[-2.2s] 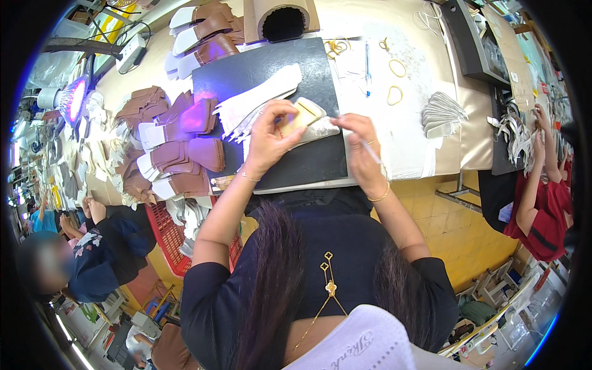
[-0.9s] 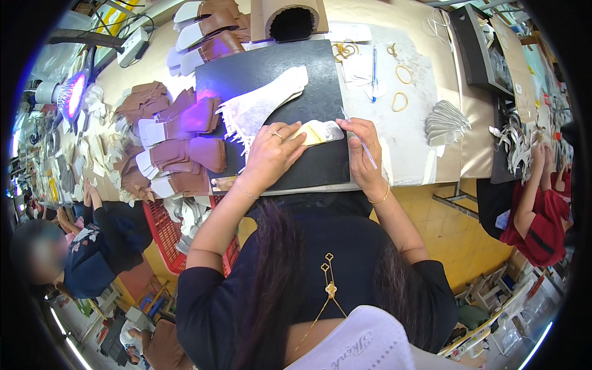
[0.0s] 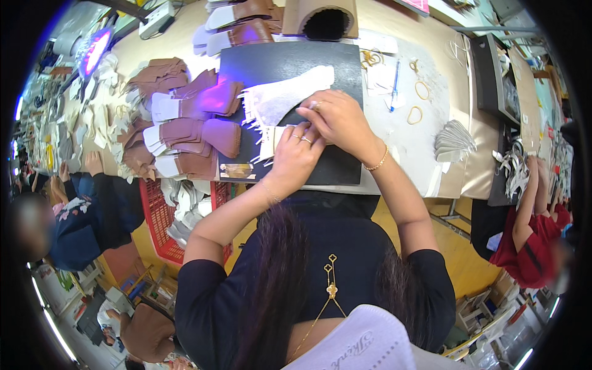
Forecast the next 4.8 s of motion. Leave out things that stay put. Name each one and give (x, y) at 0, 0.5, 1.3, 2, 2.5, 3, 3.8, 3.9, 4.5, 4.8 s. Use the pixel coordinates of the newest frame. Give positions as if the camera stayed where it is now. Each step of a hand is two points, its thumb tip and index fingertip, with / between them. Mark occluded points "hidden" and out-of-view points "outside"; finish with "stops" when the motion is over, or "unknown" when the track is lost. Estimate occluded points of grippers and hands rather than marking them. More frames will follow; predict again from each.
yellow cardboard template: (294, 142) (290, 143) (304, 141) (231, 86) (291, 82) (307, 135) (302, 136) (304, 136) (305, 133) (296, 134)
white marking pen: (313, 106) (298, 97) (359, 130) (330, 146) (391, 138) (391, 139) (353, 138) (369, 144) (369, 133) (343, 146)
white fabric piece: hidden hidden (312, 135) (301, 107) (293, 86) (283, 93) stops
left hand: (317, 148)/(322, 135) (318, 147)/(325, 136) (316, 150)/(322, 141) (257, 102)/(235, 86) (305, 89)/(301, 79) (321, 144)/(321, 133) (322, 144)/(323, 132) (323, 144)/(324, 133) (314, 141)/(311, 124) (305, 144)/(294, 125)
right hand: (302, 115)/(310, 114) (284, 108)/(287, 107) (358, 127)/(340, 119) (321, 146)/(320, 134) (380, 129)/(375, 115) (381, 127)/(371, 117) (341, 134)/(342, 133) (357, 136)/(355, 136) (363, 132)/(355, 121) (331, 138)/(328, 129)

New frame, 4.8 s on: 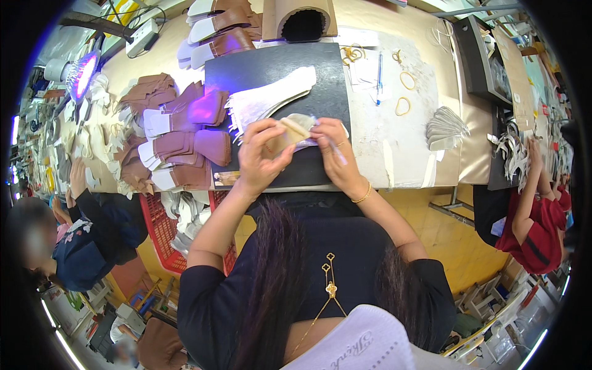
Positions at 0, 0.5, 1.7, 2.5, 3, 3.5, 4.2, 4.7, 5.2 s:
yellow cardboard template: (282, 137) (271, 93) (285, 142) (286, 143) (250, 101) (297, 138) (297, 139) (299, 139) (289, 140)
white marking pen: (331, 144) (348, 132) (337, 147) (341, 137) (343, 137) (377, 129) (351, 137) (369, 141) (343, 141)
white fabric piece: (292, 135) (274, 93) (267, 98) (267, 98) hidden hidden hidden hidden hidden
white fabric piece: hidden (293, 139) (293, 139) (295, 138) (255, 101) (268, 95) stops
left hand: (293, 146)/(279, 128) (281, 100)/(281, 84) (300, 150)/(305, 136) (300, 151)/(304, 140) (264, 109)/(258, 91) (312, 145)/(313, 133) (314, 144)/(317, 132) (314, 146)/(319, 133) (298, 151)/(295, 137)
right hand: (318, 138)/(314, 129) (341, 130)/(329, 121) (323, 140)/(320, 137) (332, 133)/(327, 126) (333, 132)/(328, 126) (375, 127)/(362, 118) (339, 132)/(335, 129) (353, 133)/(350, 134) (334, 136)/(330, 127)

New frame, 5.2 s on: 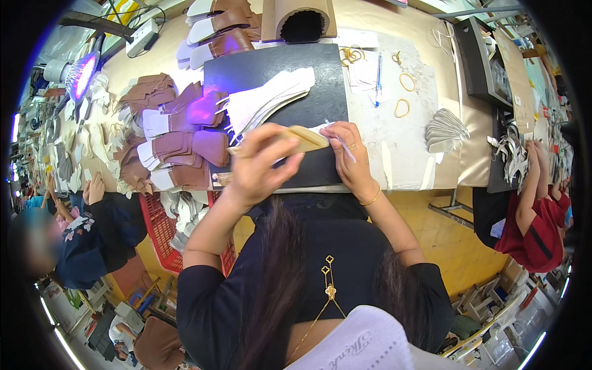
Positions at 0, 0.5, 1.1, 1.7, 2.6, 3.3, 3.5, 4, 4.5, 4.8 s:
yellow cardboard template: (287, 142) (276, 93) (299, 142) (298, 143) (301, 142) (285, 135) (243, 94) (308, 140) stops
white marking pen: (341, 142) (377, 134) (375, 134) (346, 143) (369, 140) (348, 144) (347, 144) (386, 134) (377, 138) (365, 144)
white fabric piece: (296, 139) (278, 91) (267, 98) (267, 98) (267, 98) (267, 98) hidden hidden hidden hidden
white fabric piece: hidden (302, 141) (302, 141) (302, 141) (302, 141) (296, 139) (286, 125) (266, 99) stops
left hand: (296, 153)/(292, 139) (289, 108)/(288, 96) (315, 150)/(317, 140) (318, 149)/(318, 138) (318, 149)/(319, 139) (291, 143)/(287, 119) (256, 108)/(243, 82) (323, 148)/(324, 133) stops
right hand: (332, 137)/(328, 129) (374, 129)/(359, 120) (373, 129)/(359, 121) (333, 140)/(332, 135) (356, 134)/(349, 132) (338, 139)/(336, 129) (338, 138)/(334, 130) (379, 128)/(370, 118) (368, 130)/(359, 124) (349, 136)/(344, 134)

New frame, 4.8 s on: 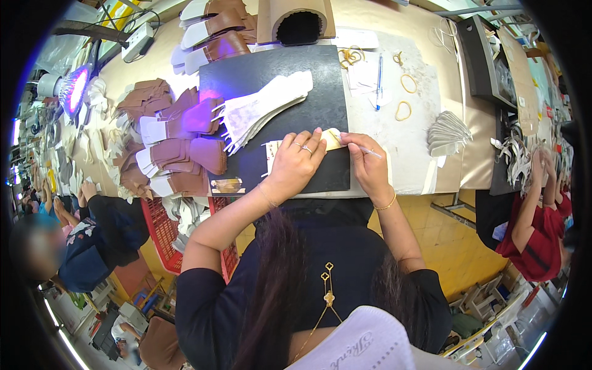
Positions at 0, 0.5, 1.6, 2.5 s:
yellow cardboard template: (303, 147) (305, 148) (256, 96) (364, 135)
white marking pen: (364, 149) (377, 155) hidden hidden
white fabric piece: (303, 149) (303, 149) (263, 100) (270, 92)
left hand: (321, 154)/(322, 141) (318, 156)/(322, 141) (271, 98)/(263, 75) (281, 111)/(270, 73)
right hand: (349, 142)/(344, 139) (359, 145)/(360, 141) (356, 127)/(350, 116) (360, 124)/(370, 103)

